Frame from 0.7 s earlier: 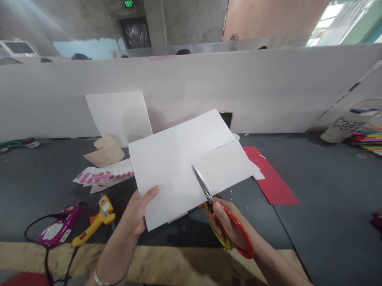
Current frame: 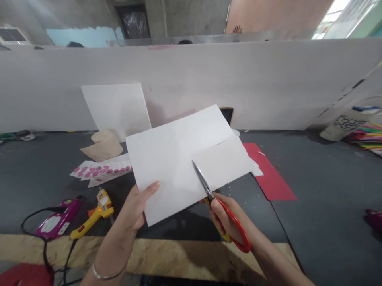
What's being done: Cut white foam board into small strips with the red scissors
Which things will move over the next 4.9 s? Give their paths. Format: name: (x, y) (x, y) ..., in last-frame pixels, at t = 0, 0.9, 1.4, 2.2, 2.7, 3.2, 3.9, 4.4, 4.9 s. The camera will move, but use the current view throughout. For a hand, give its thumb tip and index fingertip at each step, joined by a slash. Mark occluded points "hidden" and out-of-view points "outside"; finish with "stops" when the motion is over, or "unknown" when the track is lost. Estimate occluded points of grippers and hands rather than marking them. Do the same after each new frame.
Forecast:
red and yellow handled scissors: hidden (216, 202) (224, 208) (224, 208) hidden hidden (243, 218) stops
large white foam board: (179, 159) (181, 159) (188, 162) (187, 164) (186, 164) (178, 157) (171, 147) (157, 142) (188, 144)
small rectangular white foam board piece: hidden hidden hidden hidden (228, 170) (205, 171) (205, 171) (220, 168) (192, 180)
left hand: (163, 181)/(161, 177) (164, 181)/(163, 175) (170, 184)/(167, 180) (171, 187)/(168, 181) (170, 188)/(167, 183) (164, 183)/(161, 177) (159, 171)/(156, 164) (148, 165)/(145, 159) (164, 164)/(171, 165)

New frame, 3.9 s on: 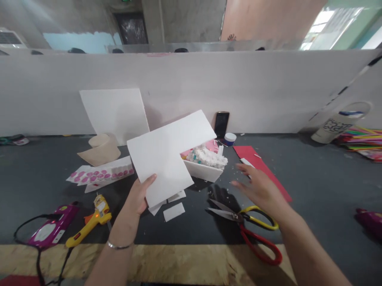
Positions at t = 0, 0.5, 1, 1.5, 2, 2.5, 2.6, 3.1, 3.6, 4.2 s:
large white foam board: (170, 151) (157, 145) (188, 148) (183, 146) (184, 139) (184, 140) (184, 138) (184, 140) (185, 142) (193, 145)
small rectangular white foam board piece: (203, 171) (220, 171) (192, 184) (186, 187) (180, 171) (178, 170) (178, 171) (179, 174) (178, 174) (180, 179)
left hand: (159, 175)/(156, 168) (148, 169)/(145, 163) (164, 167)/(170, 169) (161, 170)/(167, 170) (159, 172)/(169, 171) unknown
right hand: (235, 183)/(234, 172) (254, 185)/(241, 178) (230, 194)/(214, 187) (214, 190)/(217, 184) (195, 187)/(201, 191) (186, 187)/(193, 193) (186, 187)/(191, 193) (193, 187)/(193, 204) (192, 188)/(193, 203) (197, 187)/(198, 184)

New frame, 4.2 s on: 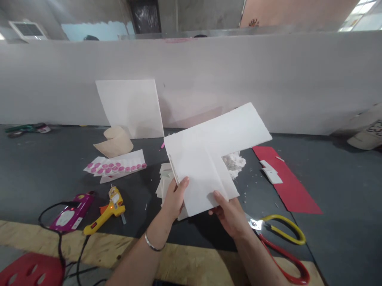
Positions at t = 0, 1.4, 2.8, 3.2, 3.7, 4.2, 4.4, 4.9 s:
large white foam board: (211, 141) (226, 141) (212, 140) (212, 141) (215, 143) (220, 141) stops
small rectangular white foam board piece: (199, 179) (210, 173) (198, 177) (198, 178) (200, 178) (202, 174) stops
left hand: (188, 176)/(188, 173) (168, 170)/(170, 172) (183, 175)/(184, 177) (181, 174)/(184, 174) (183, 173)/(184, 169) (189, 177)/(177, 159) stops
right hand: (215, 188)/(214, 184) (221, 185)/(221, 183) stops

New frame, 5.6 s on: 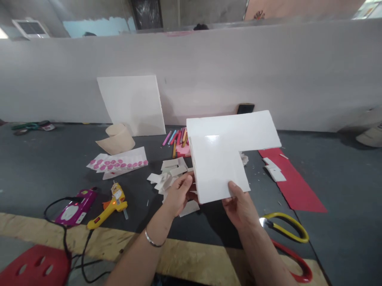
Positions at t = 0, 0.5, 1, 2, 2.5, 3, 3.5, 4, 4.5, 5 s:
large white foam board: (230, 137) (228, 136) (218, 137) (219, 147) (223, 151) (225, 149) (225, 150) (231, 145) (210, 135) (209, 134)
small rectangular white foam board piece: (214, 168) (212, 169) (205, 176) (201, 177) (204, 179) (202, 177) (202, 177) (204, 172) (195, 165) (194, 164)
left hand: (192, 175)/(201, 173) (196, 179)/(202, 180) (184, 173)/(194, 172) (188, 172)/(176, 156) (192, 173)/(183, 157) (189, 170)/(179, 155) (191, 170)/(180, 154) (202, 179)/(198, 172) (193, 173)/(190, 166) (190, 169)/(188, 167)
right hand: (228, 181)/(231, 174) (227, 182)/(229, 172) (220, 186)/(221, 175) (228, 184)/(230, 168) (224, 183)/(224, 172) (230, 179)/(222, 180) (218, 186)/(220, 176) (224, 183)/(227, 170) (268, 229)/(261, 215) (218, 205)/(217, 206)

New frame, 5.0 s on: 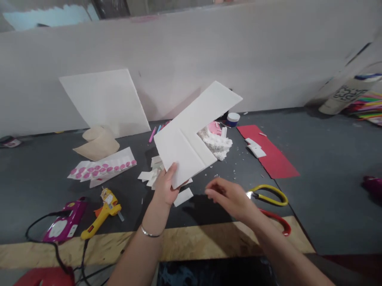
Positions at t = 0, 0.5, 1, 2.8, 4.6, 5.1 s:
red and yellow handled scissors: (260, 200) (260, 200) (260, 200) (238, 196) (230, 198) (228, 194)
large white foam board: (190, 125) (191, 128) (192, 129) (187, 116) (196, 120) (198, 119)
right hand: (208, 190)/(208, 191) (185, 185)/(190, 194) (185, 184)/(189, 195) (230, 197)/(227, 201) (218, 199)/(216, 200) (214, 194)/(216, 197)

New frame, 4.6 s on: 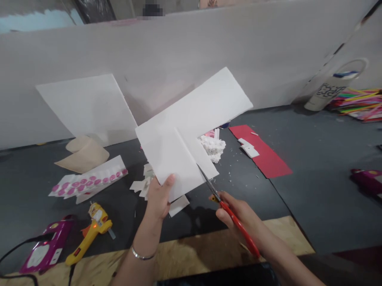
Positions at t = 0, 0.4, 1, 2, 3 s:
red and yellow handled scissors: (226, 207) (223, 203) (221, 200) (243, 220) (228, 198)
large white foam board: (186, 126) (188, 125) (191, 124) (174, 121) (197, 125)
small rectangular white foam board piece: (177, 164) (178, 163) (180, 164) (166, 160) (181, 166)
left hand: (174, 174)/(169, 166) (175, 174)/(171, 167) (177, 175)/(173, 168) (165, 169)/(159, 163) (181, 175)/(174, 169)
right hand: (214, 208)/(213, 208) (209, 203)/(213, 205) (210, 201)/(212, 205) (233, 223)/(235, 231) (217, 198)/(227, 210)

